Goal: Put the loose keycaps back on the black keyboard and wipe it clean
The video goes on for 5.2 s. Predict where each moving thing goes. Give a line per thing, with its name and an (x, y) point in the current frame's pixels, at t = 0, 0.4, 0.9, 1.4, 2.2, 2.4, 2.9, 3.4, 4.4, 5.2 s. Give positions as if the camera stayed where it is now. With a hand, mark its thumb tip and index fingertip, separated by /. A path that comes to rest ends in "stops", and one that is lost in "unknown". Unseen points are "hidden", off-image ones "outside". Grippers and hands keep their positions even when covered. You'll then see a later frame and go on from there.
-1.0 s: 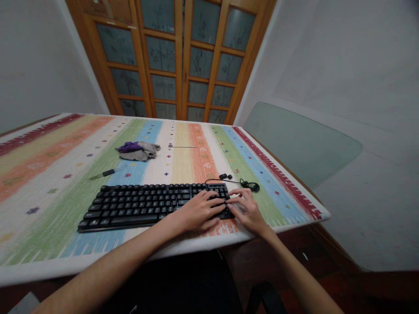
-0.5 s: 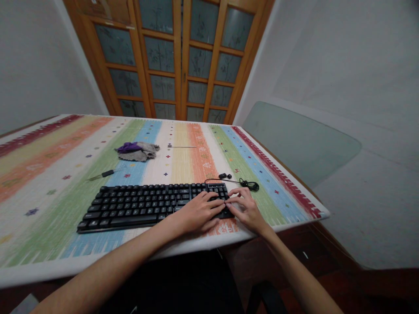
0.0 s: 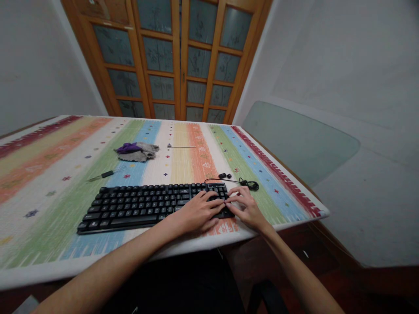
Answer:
wide black keycap: (223, 175) (223, 175) (223, 175) (223, 175) (220, 177) (223, 196) (217, 211) stops
left hand: (219, 220)/(226, 207) (219, 220)/(226, 206) (220, 223)/(225, 209) (216, 215)/(219, 208) (214, 214)/(214, 210) (213, 215)/(213, 208) (216, 215)/(216, 211) stops
right hand: (228, 203)/(225, 204) (227, 203)/(225, 203) (226, 203)/(225, 205) (230, 188)/(227, 189) (223, 178)/(222, 178) (225, 198)/(224, 195) (220, 215)/(218, 214) (221, 215)/(218, 214) (221, 215)/(218, 212) (224, 212)/(221, 212)

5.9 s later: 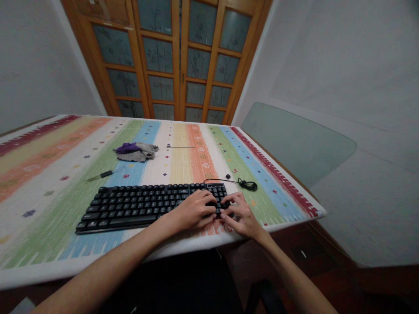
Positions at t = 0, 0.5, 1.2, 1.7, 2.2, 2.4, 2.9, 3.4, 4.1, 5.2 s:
small black keycap: (228, 176) (228, 176) (228, 176) (228, 176) (228, 175) (228, 189) (225, 211) (226, 210) hidden hidden
left hand: (216, 215)/(216, 216) (216, 216)/(216, 216) (215, 219)/(216, 216) (213, 219)/(218, 215) (212, 219)/(218, 216) (211, 219)/(218, 216) (216, 220)/(222, 215) (217, 222)/(226, 214) stops
right hand: (222, 214)/(224, 219) (221, 213)/(224, 219) (222, 214)/(223, 218) (232, 178)/(227, 178) (228, 178)/(226, 177) (229, 192)/(228, 190) (226, 213)/(224, 212) (227, 213)/(225, 214) (227, 212)/(226, 215) (226, 210)/(229, 215)

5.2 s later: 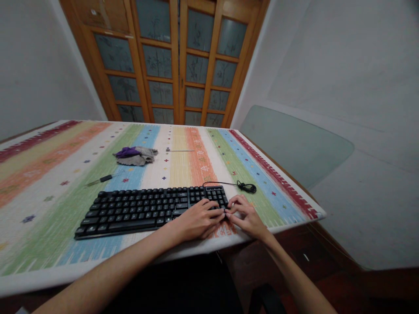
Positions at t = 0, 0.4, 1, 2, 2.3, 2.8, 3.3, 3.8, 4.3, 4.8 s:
black keyboard: (154, 211) (154, 211) (154, 211) (171, 209) (176, 205) (192, 189) (182, 190) stops
grey cloth: (138, 158) (138, 158) (138, 158) (138, 158) (138, 158) (138, 158) (138, 158) (137, 158) (142, 152) (147, 139)
left hand: (220, 226)/(225, 218) (219, 226)/(222, 221) (205, 214)/(213, 205) (119, 232)/(102, 194) (127, 228)/(110, 191) (147, 209)/(143, 181) (131, 165)/(131, 156) (124, 171)/(127, 161) (118, 170)/(121, 160) (120, 171)/(124, 162)
right hand: (226, 213)/(229, 219) (226, 213)/(229, 220) (228, 210)/(226, 204) (213, 221)/(215, 191) (216, 215)/(218, 188) (227, 197)/(228, 177) (189, 177)/(188, 164) (139, 166)/(140, 153) (150, 146)/(148, 142) (153, 136)/(150, 130)

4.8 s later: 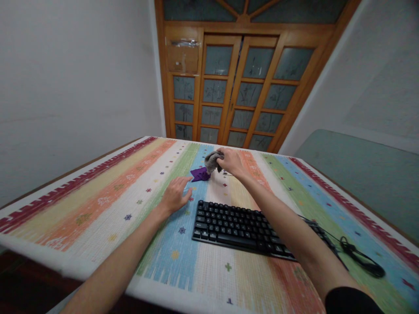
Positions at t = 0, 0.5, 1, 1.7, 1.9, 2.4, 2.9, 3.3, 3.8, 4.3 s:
grey cloth: (213, 160) (206, 191) (206, 199) (209, 190) (213, 191) (205, 201) (204, 201) (210, 196) (211, 200) (212, 200)
left hand: (190, 188)/(194, 180) (199, 197)/(201, 190) (199, 200)/(199, 192) (198, 196)/(198, 194) (199, 199)/(199, 198) (193, 196)/(196, 194) (194, 197)/(198, 193) (198, 199)/(200, 200) (200, 201)/(201, 203) (201, 202)/(197, 200)
right hand: (220, 159)/(216, 153) (214, 192)/(208, 187) (198, 204)/(198, 201) (207, 187)/(202, 181) (211, 187)/(203, 181) (199, 203)/(199, 202) (198, 200)/(199, 202) (208, 193)/(209, 196) (207, 205)/(206, 204) (207, 201)/(208, 203)

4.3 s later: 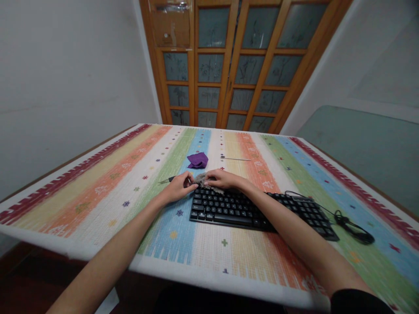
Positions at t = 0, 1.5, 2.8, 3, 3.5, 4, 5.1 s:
grey cloth: (208, 183) (209, 179) (214, 179) (217, 179) (218, 182) (218, 182) (222, 182)
left hand: (197, 186)/(194, 184) (197, 186)/(198, 187) (197, 186)/(198, 187) (197, 186)/(197, 187) (197, 186)/(198, 187) (197, 185)/(197, 187) (199, 224)/(208, 179)
right hand: (203, 185)/(205, 187) (212, 184)/(212, 185) (215, 184)/(217, 186) (218, 180)/(220, 183) (220, 190)/(220, 190) (219, 187)/(222, 189) (226, 189)/(226, 190)

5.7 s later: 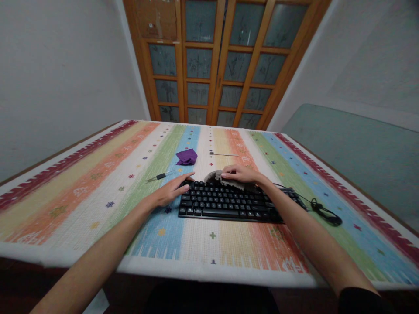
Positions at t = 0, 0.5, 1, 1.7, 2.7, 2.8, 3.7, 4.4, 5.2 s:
grey cloth: (219, 177) (217, 177) (219, 174) (221, 177) (231, 177) (232, 178) (231, 176) (235, 178) (237, 178)
right hand: (221, 178)/(222, 183) (220, 185)/(220, 187) (221, 177)/(222, 180) (224, 187)/(225, 187) (238, 188)/(236, 187) (237, 189)/(237, 188) (236, 179)/(239, 182) (241, 186)/(243, 186) (247, 181)/(251, 187)

